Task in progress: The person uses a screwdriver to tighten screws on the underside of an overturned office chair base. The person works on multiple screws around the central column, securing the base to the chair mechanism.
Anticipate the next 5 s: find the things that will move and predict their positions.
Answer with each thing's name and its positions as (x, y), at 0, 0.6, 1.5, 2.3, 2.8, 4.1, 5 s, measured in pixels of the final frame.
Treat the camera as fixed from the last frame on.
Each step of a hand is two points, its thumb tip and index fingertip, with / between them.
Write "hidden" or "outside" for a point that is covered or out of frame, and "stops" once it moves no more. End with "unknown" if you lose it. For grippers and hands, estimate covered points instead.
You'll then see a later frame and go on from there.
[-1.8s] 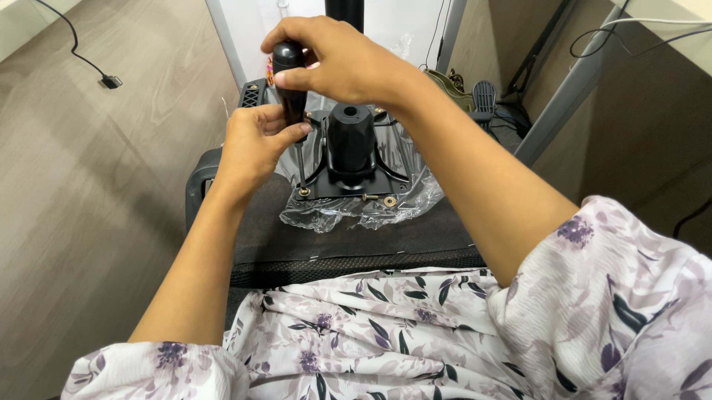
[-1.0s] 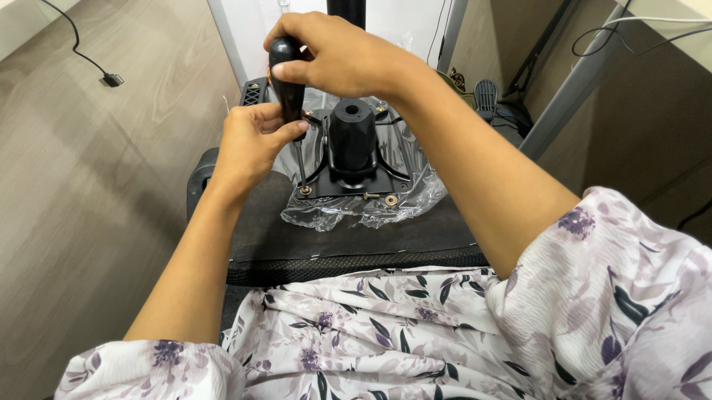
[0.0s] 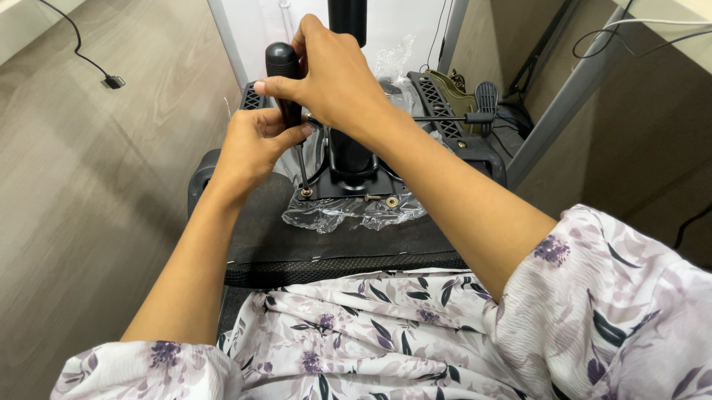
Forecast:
right hand: (262, 88)/(299, 54) (261, 86)/(299, 52) (253, 76)/(294, 51) (255, 84)/(296, 54) (261, 92)/(271, 40) (284, 86)/(264, 25) (274, 83)/(260, 49)

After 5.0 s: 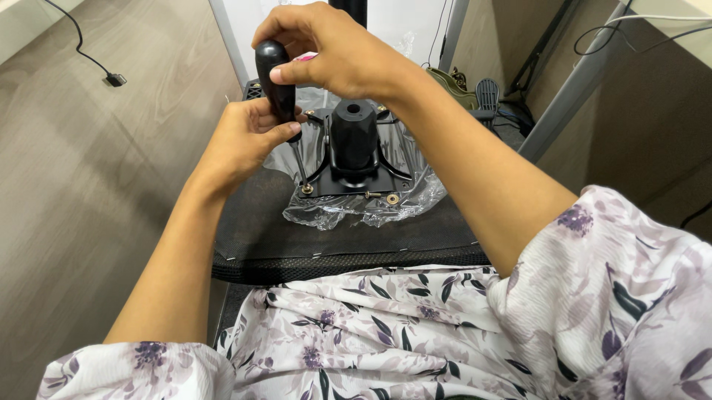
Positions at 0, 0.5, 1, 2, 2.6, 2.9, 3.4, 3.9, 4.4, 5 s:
right hand: (272, 81)/(257, 47) (260, 70)/(301, 45) (253, 84)/(293, 46) (265, 73)/(284, 44) (249, 78)/(291, 44) (269, 84)/(251, 58) (272, 79)/(287, 41) (257, 80)/(295, 40) (255, 77)/(296, 31) (267, 88)/(287, 36)

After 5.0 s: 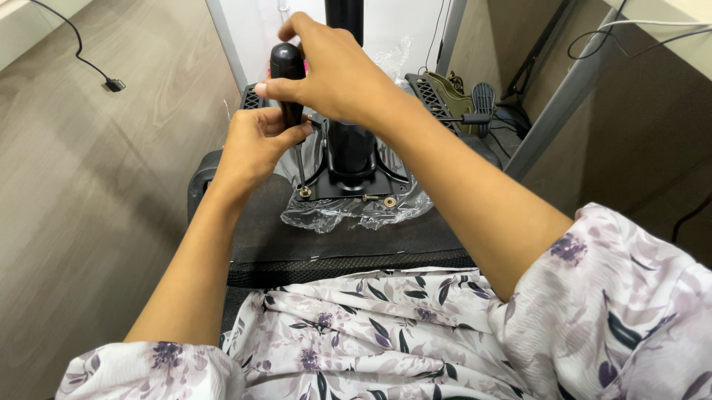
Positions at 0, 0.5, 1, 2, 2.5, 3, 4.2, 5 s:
left hand: (308, 130)/(309, 122) (314, 132)/(309, 126) (306, 130)/(307, 122) (307, 130)/(293, 120) (306, 129)/(301, 114) (317, 127)/(291, 126) (304, 134)/(300, 122) (304, 133)/(289, 120)
right hand: (270, 91)/(289, 41) (275, 95)/(247, 34) (284, 78)/(259, 34) (265, 81)/(290, 32) (284, 76)/(259, 22) (266, 81)/(300, 50) (258, 71)/(291, 36) (262, 73)/(259, 33)

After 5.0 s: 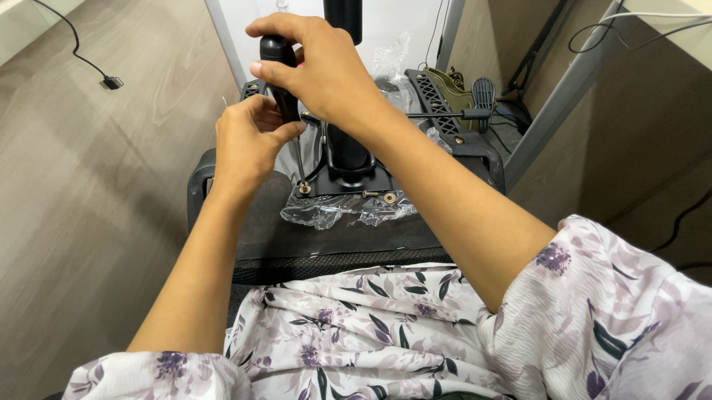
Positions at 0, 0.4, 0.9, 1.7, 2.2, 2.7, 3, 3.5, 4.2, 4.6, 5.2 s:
black-handled screwdriver: (289, 111) (285, 112) (289, 111) (288, 109) (283, 111) (282, 111) (278, 112) (278, 114) (286, 110) (296, 100) (397, 158)
left hand: (299, 128)/(283, 116) (307, 128)/(293, 104) (305, 125)/(287, 118) (303, 124)/(284, 118) (296, 124)/(292, 109) (294, 125)/(290, 115) (288, 127)/(284, 113) (291, 129)/(280, 118) (292, 129)/(280, 115) (278, 168)/(276, 157) (297, 186)/(294, 173)
right hand: (254, 68)/(250, 26) (259, 74)/(274, 32) (264, 77)/(291, 32) (266, 64)/(294, 35) (269, 69)/(274, 30) (251, 74)/(280, 41) (259, 75)/(244, 30) (246, 83)/(266, 45) (261, 83)/(290, 46) (293, 67)/(288, 24) (459, 121)/(450, 130)

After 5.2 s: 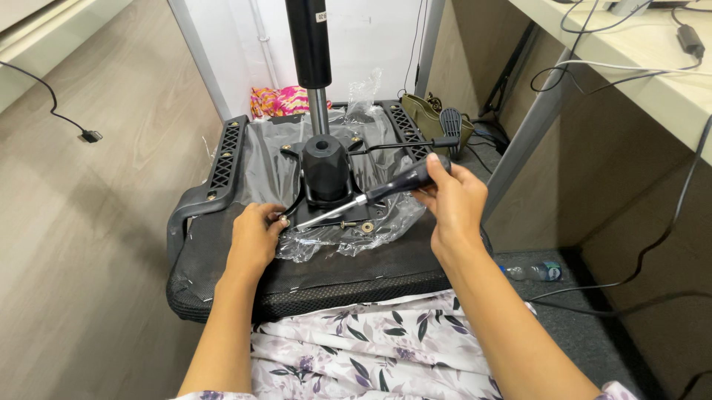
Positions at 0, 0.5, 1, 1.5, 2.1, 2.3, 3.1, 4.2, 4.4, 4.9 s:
black-handled screwdriver: (378, 193) (400, 233) (394, 236) (393, 229) (394, 231) (394, 230) (395, 231) (480, 141) (497, 110) (460, 118)
brass-coloured screw: (283, 219) (284, 224) (270, 211) (331, 228) stops
brass-coloured washer: (284, 223) (284, 223) (284, 223) (284, 223) (284, 223) (289, 222) (333, 227) (333, 221) stops
left hand: (284, 221)/(281, 208) (286, 222)/(280, 219) (271, 209)/(266, 209) (330, 231)/(328, 219) (281, 222)/(279, 217) (285, 223)/(289, 217) (326, 221)/(324, 219) (260, 230)/(258, 230) (262, 229)/(260, 229) (342, 226)/(333, 220)
right hand: (433, 158)/(427, 166) (461, 201)/(447, 208) (456, 202)/(443, 213) (462, 202)/(446, 211) (460, 202)/(445, 211) (460, 202)/(446, 212) (462, 201)/(448, 212) (546, 102)/(553, 106) (534, 68)/(553, 62) (461, 82)/(483, 64)

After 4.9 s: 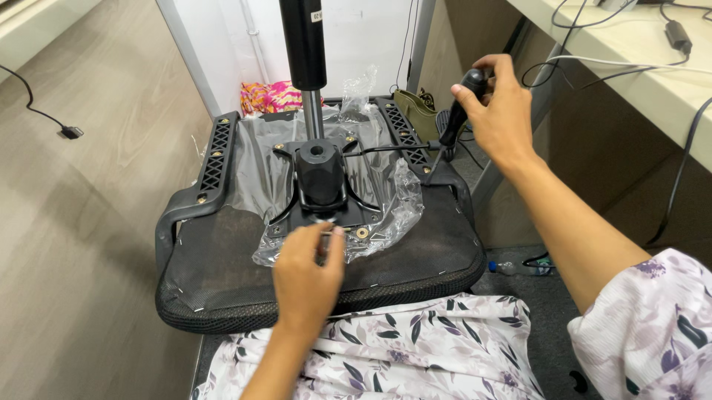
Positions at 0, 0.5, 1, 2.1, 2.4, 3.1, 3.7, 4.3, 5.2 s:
black-handled screwdriver: (454, 124) (458, 113) (453, 108) (447, 109) (444, 111) (452, 115) (433, 112) (453, 111) (446, 109)
left hand: (337, 235)/(327, 229) (388, 274)/(382, 266) stops
right hand: (455, 89)/(477, 70) (464, 79)/(477, 55) (458, 71)/(470, 45) (450, 81)/(453, 58) (442, 82)/(453, 56) (458, 62)/(463, 66) (424, 58)/(424, 70) (463, 50)/(476, 53) (446, 54)/(458, 53)

